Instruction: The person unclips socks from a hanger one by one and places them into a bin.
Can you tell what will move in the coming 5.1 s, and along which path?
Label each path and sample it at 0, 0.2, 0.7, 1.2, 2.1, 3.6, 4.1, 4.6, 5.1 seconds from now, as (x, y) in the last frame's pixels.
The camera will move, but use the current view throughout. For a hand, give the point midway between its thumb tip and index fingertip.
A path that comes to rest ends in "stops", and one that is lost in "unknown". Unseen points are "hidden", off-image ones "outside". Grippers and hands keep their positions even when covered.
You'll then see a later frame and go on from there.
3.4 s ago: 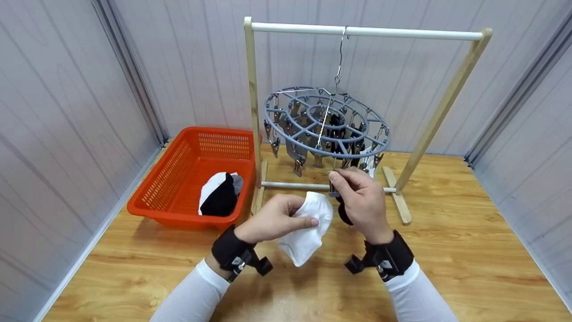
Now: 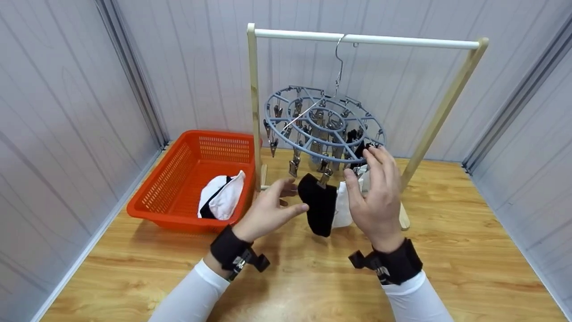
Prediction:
black sock: (318, 205) (318, 205) (314, 210) (313, 219) (314, 221) (317, 223) (317, 222) (316, 223) (312, 227)

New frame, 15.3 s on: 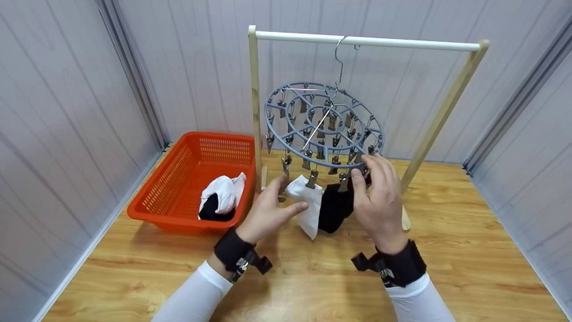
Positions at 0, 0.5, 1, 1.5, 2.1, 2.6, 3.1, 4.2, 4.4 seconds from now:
white sock: hidden (315, 212) (315, 220) (318, 227) (317, 230) (316, 229) (314, 229) (295, 222) (284, 215)

